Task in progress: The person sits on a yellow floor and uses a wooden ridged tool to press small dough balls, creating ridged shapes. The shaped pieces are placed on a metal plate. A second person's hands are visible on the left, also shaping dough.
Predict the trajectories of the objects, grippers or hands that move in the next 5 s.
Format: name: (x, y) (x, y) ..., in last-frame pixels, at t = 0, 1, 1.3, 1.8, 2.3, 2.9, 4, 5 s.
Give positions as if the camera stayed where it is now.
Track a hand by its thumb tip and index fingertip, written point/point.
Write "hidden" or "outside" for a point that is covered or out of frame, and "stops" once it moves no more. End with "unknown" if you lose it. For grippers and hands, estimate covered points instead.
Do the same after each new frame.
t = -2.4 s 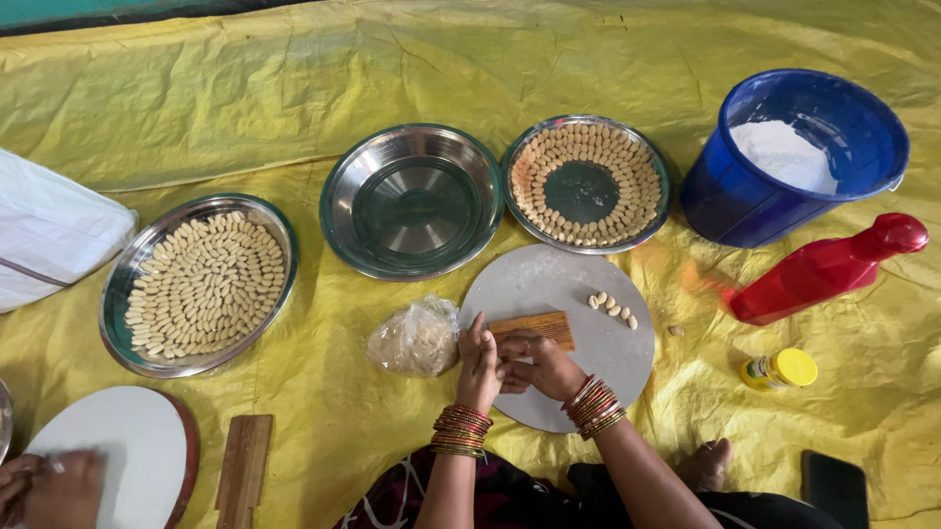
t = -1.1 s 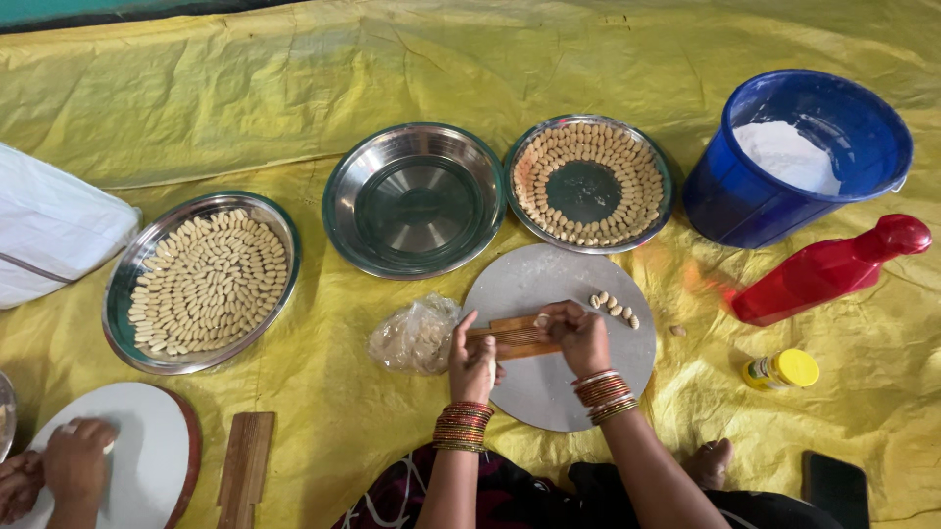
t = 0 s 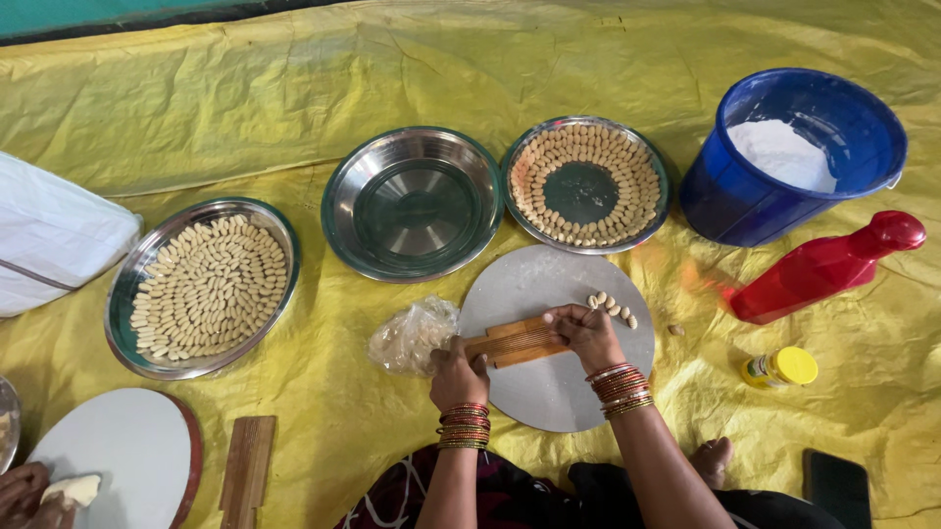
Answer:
small dough piece: (548, 316) (553, 326) (528, 335) (526, 335) (533, 334) (542, 333) (568, 297) (571, 301)
left hand: (484, 356)/(459, 341) (481, 340)/(474, 354) (489, 339)/(478, 353) (487, 339)/(473, 354) (484, 342)/(471, 355) (484, 341)/(469, 355) (467, 342)/(455, 337) (506, 335)/(483, 316)
right hand: (550, 317)/(547, 319) (555, 328)/(546, 322) (535, 338)/(528, 329) (529, 336)/(530, 328) (541, 337)/(540, 330) (553, 333)/(550, 329) (560, 317)/(555, 304) (509, 359)/(502, 352)

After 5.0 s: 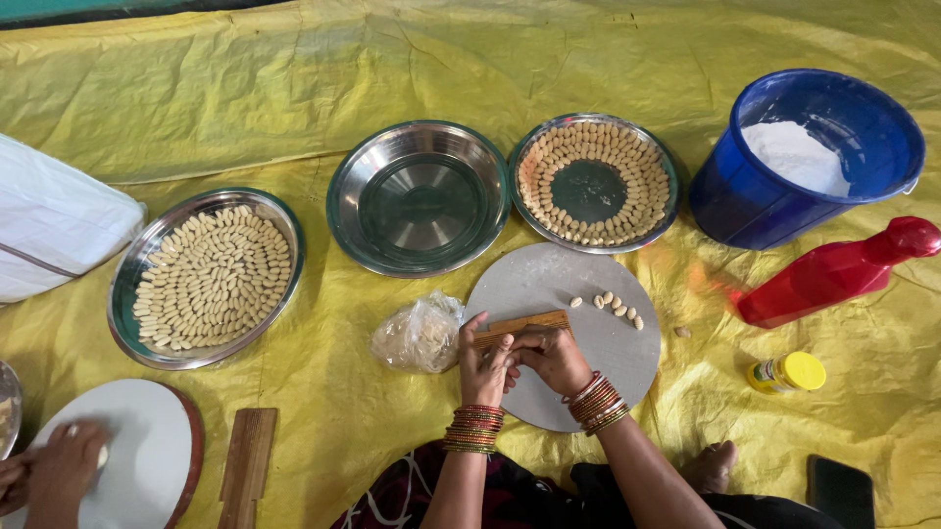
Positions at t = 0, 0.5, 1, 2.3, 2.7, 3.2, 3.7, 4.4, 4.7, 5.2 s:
small dough piece: hidden hidden (549, 317) (526, 346) (537, 326) (557, 309) (566, 315) (551, 328) (529, 338) (532, 336)
strip of pale dough: hidden (508, 363) (506, 374) hidden (494, 373) (487, 377) hidden hidden hidden hidden
left hand: (510, 333)/(486, 314) (512, 333)/(483, 306) (506, 335)/(487, 310) (515, 344)/(515, 353) (493, 346)/(497, 355) (482, 340)/(485, 349) (480, 354)/(453, 335) (490, 334)/(481, 359) stops
right hand: (512, 358)/(505, 351) (517, 341)/(509, 338) (554, 321)/(542, 310) (525, 348)/(518, 339) (540, 331)/(537, 320) (562, 307)/(552, 304) (574, 302)/(565, 309) (551, 327)/(546, 324) (530, 339)/(527, 329) (537, 340)/(536, 329)

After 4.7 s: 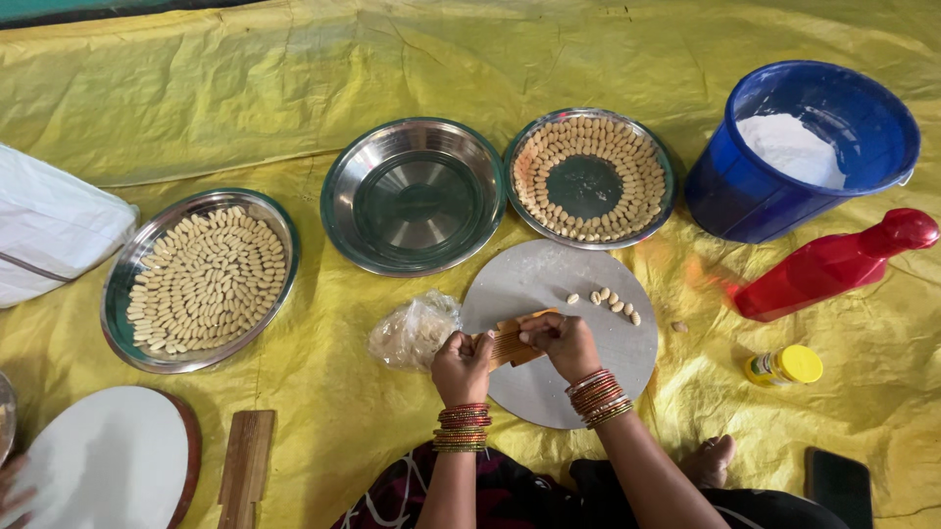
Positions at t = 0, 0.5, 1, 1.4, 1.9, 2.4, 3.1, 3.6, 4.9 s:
small dough piece: (525, 336) (528, 335) (536, 333) (539, 331) (545, 333) (562, 323) (578, 304) stops
left hand: (490, 332)/(479, 358) (487, 333)/(477, 358) (484, 333)/(475, 358) (484, 334)/(476, 357) (483, 333)/(474, 356) (472, 337)/(464, 355) (473, 322)/(475, 308) (480, 322)/(492, 307) (468, 325)/(466, 312)
right hand: (526, 337)/(524, 328) (534, 338)/(532, 327) (548, 333)/(545, 323) (554, 330)/(549, 326) (547, 329)/(543, 321) (563, 322)/(561, 318) (503, 370)/(490, 346) (501, 369)/(496, 356) (570, 325)/(548, 303)

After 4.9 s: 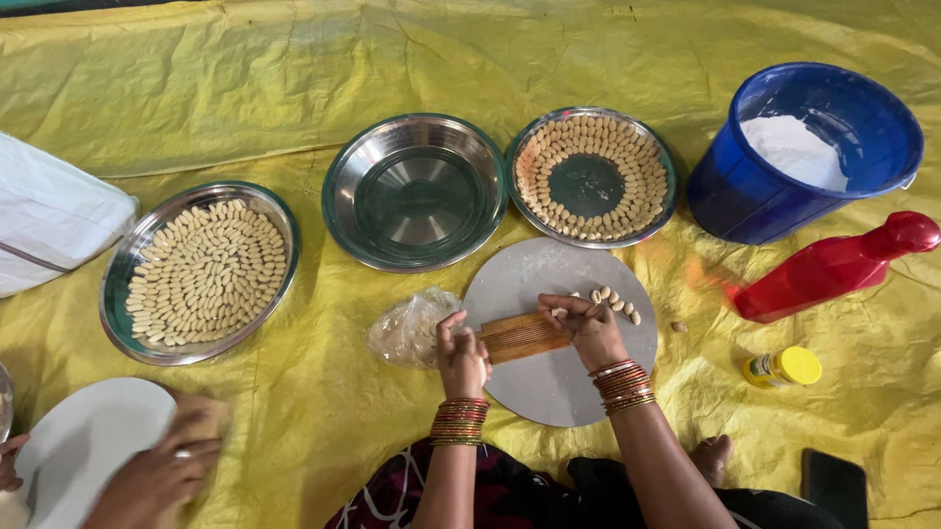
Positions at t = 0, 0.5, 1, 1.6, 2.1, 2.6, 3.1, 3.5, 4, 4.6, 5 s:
small dough piece: (559, 312) (553, 313) (549, 315) (552, 314) (558, 315) (545, 330) (536, 332) (545, 330) (553, 330) (558, 332) (561, 330)
left hand: (470, 324)/(468, 311) (471, 342)/(454, 329) (485, 355)/(458, 336) (492, 329)/(476, 358) (498, 332)/(474, 358) (490, 332)/(471, 358) (486, 332)/(467, 359) (486, 334)/(468, 358) (488, 335)/(467, 356) (483, 336)/(467, 355) (478, 338)/(460, 360)
right hand: (571, 325)/(549, 303) (557, 310)/(551, 306) (564, 309)/(553, 306) (558, 316)/(550, 312) (561, 317)/(558, 310) (545, 329)/(543, 322) (538, 332)/(540, 324) (549, 331)/(553, 321) (563, 331)/(562, 320) (573, 332)/(565, 325) (560, 328)/(566, 322)

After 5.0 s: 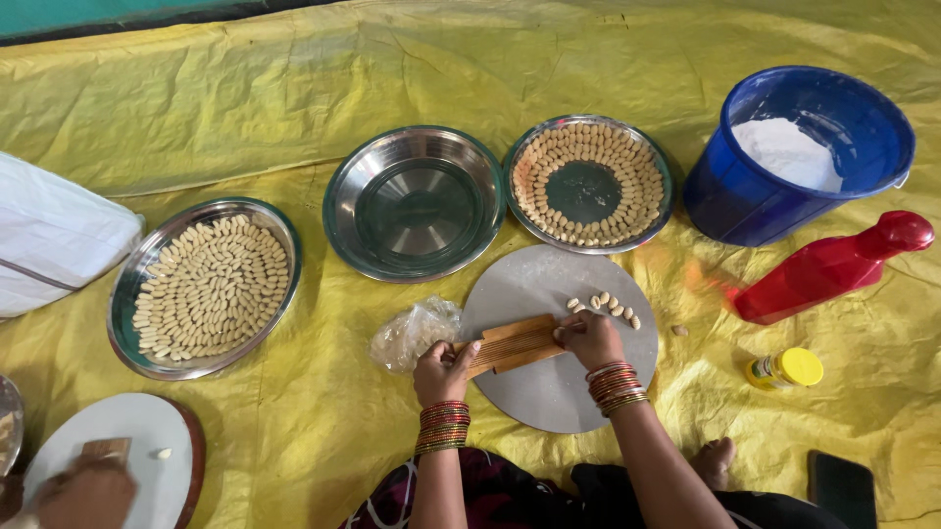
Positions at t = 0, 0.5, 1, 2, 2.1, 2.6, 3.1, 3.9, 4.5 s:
small dough piece: (559, 334) (589, 278) stops
small dough piece: hidden hidden hidden (508, 346) (509, 347) (552, 310) (564, 308) (549, 329) (534, 336)
left hand: (477, 342)/(460, 365) (462, 343)/(450, 342) (475, 325)/(475, 311) (504, 336)/(498, 325) (505, 340)/(495, 325) (479, 338)/(458, 312) (466, 332)/(479, 351) (485, 340)/(470, 363) (487, 337)/(465, 360)
right hand: (559, 332)/(565, 325) (576, 310)/(568, 298) (498, 379)/(486, 364) (506, 354)/(507, 347) (508, 353)/(511, 342) (559, 313)/(552, 307) (567, 305)/(566, 303) (550, 330)/(546, 321) (537, 337)/(541, 327)

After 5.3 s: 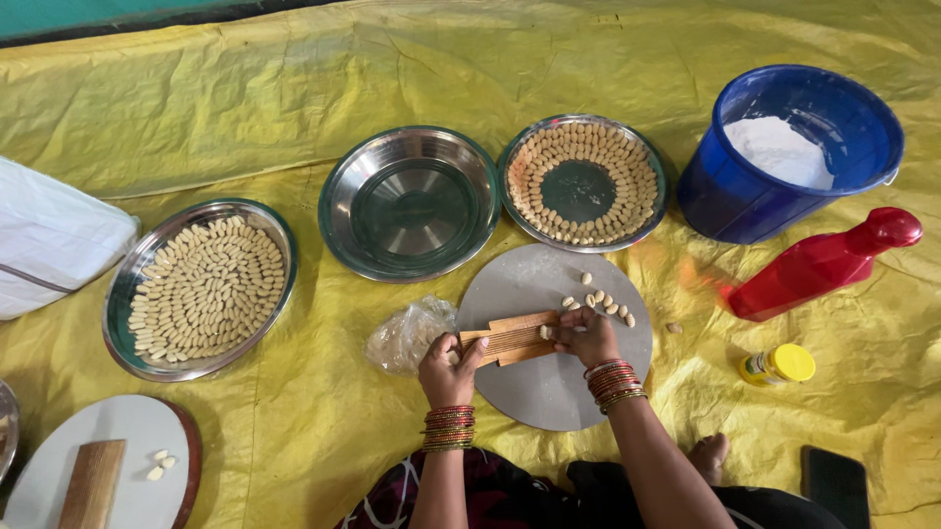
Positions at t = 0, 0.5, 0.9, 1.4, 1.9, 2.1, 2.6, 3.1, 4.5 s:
small dough piece: (545, 332) (549, 328) (546, 319) (554, 322) (576, 284) stops
strip of pale dough: (453, 357) (454, 356) (452, 355) hidden hidden hidden (493, 369) hidden hidden
left hand: (485, 337)/(461, 360) (485, 335)/(463, 358) (483, 332)/(463, 356) (478, 336)/(459, 358) (457, 353)/(445, 342) (473, 348)/(468, 318) (465, 321)/(479, 308) (501, 334)/(497, 313) (474, 330)/(479, 339)
right hand: (552, 331)/(564, 322) (556, 327)/(566, 324) (554, 322)/(561, 321) (561, 324)/(559, 320) (594, 298)/(588, 285) (529, 338)/(520, 320) (493, 372)/(485, 358) (507, 362)/(501, 352) (568, 306)/(556, 307)

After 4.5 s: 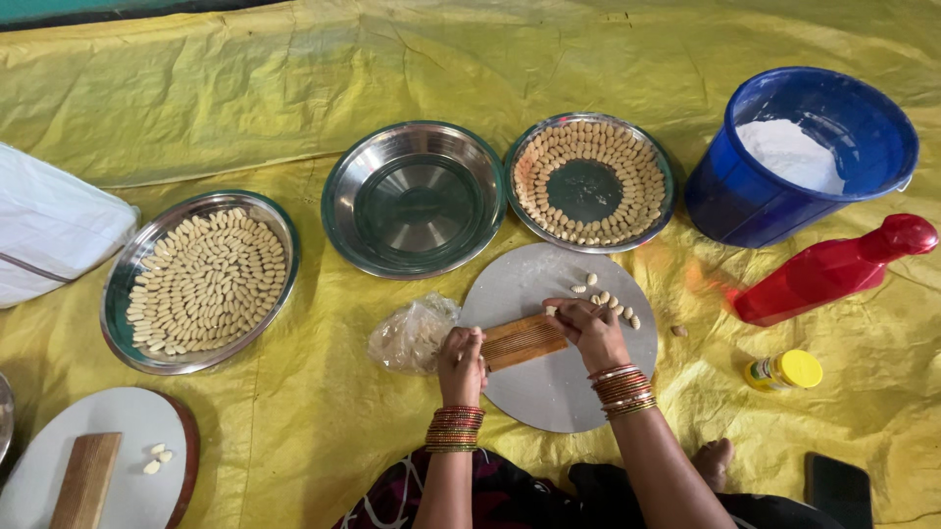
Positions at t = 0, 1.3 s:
left hand: (476, 332)/(481, 340) (484, 344)/(462, 347)

